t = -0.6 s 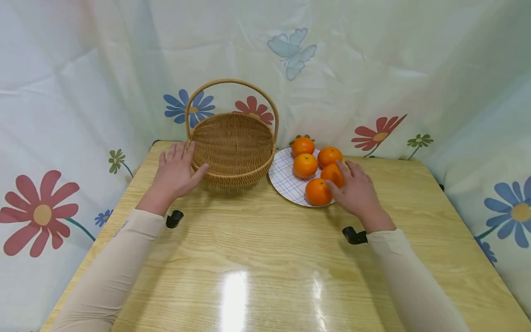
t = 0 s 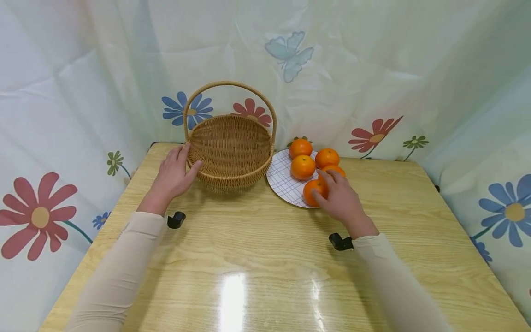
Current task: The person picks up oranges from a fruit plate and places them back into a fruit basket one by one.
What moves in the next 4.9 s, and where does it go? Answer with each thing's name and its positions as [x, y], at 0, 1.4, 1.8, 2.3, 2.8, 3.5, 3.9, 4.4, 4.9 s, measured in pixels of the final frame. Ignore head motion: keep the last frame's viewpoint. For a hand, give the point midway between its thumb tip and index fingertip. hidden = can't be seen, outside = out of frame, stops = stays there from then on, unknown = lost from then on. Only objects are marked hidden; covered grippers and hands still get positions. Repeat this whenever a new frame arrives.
orange: [314, 193] [308, 190] [301, 180] [285, 169] [268, 160] [248, 157] [243, 158] [240, 162] [237, 165]
right hand: [328, 181] [313, 190] [306, 180] [291, 170] [272, 161] [254, 159] [250, 159] [247, 163] [246, 168]

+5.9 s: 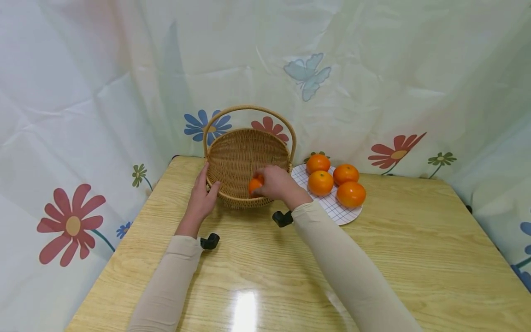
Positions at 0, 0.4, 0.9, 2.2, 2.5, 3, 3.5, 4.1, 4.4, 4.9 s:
orange: [258, 187] [233, 184] stops
orange: [351, 195] [351, 195] [351, 195] [351, 195] [351, 195] [348, 191] [346, 193] [345, 193] [343, 190] [335, 181]
right hand: [264, 186] [268, 178] [285, 171] [337, 182] [347, 183] [355, 186] [356, 189] [355, 189] [354, 185] [346, 177]

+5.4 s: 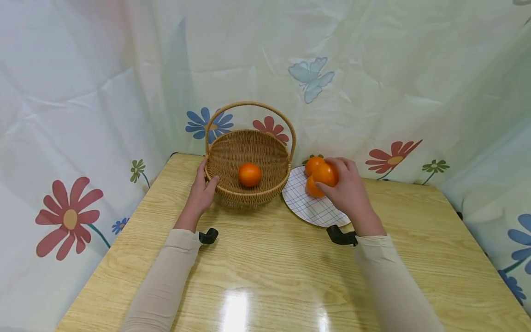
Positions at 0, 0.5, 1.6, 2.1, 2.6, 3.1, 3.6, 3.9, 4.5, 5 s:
orange: [326, 175] [310, 172] [276, 166] [267, 168] [265, 175] [262, 178] [247, 184] stops
right hand: [333, 172] [318, 169] [281, 163] [273, 167] [271, 173] [270, 176] [272, 175] [278, 174] [289, 173] [298, 173]

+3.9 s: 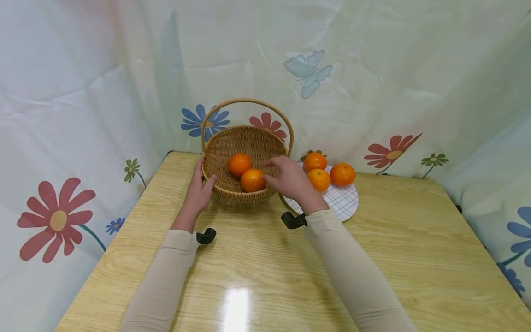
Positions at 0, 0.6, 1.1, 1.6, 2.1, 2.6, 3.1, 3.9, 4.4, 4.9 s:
orange: [318, 180] [318, 180] [318, 180] [318, 180] [318, 180] [316, 181] [315, 181] [312, 180] [308, 176] [305, 172]
right hand: [275, 172] [287, 170] [296, 170] [306, 173] [317, 174] [321, 177] [322, 177] [319, 178] [316, 174] [314, 170]

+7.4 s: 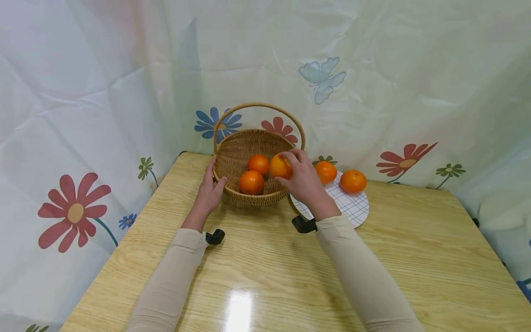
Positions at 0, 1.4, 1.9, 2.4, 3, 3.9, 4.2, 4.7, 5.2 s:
orange: [281, 167] [264, 184] stops
right hand: [288, 168] [287, 175] [291, 174] [299, 172] [310, 170] [327, 170] [331, 172] [343, 173] [353, 175]

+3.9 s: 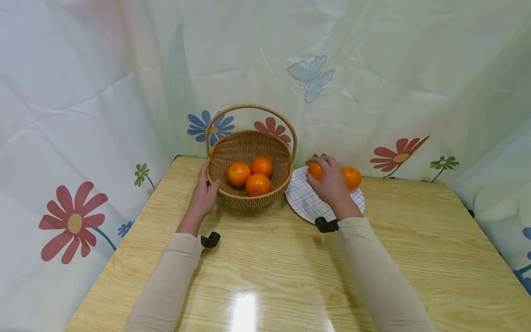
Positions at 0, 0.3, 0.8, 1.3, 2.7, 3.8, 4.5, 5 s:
orange: [350, 178] [350, 178] [350, 178] [350, 178] [345, 179] [338, 179] [329, 175] [316, 170]
right hand: [320, 168] [325, 170] [337, 171] [347, 172] [352, 179] [346, 179] [338, 176] [327, 173]

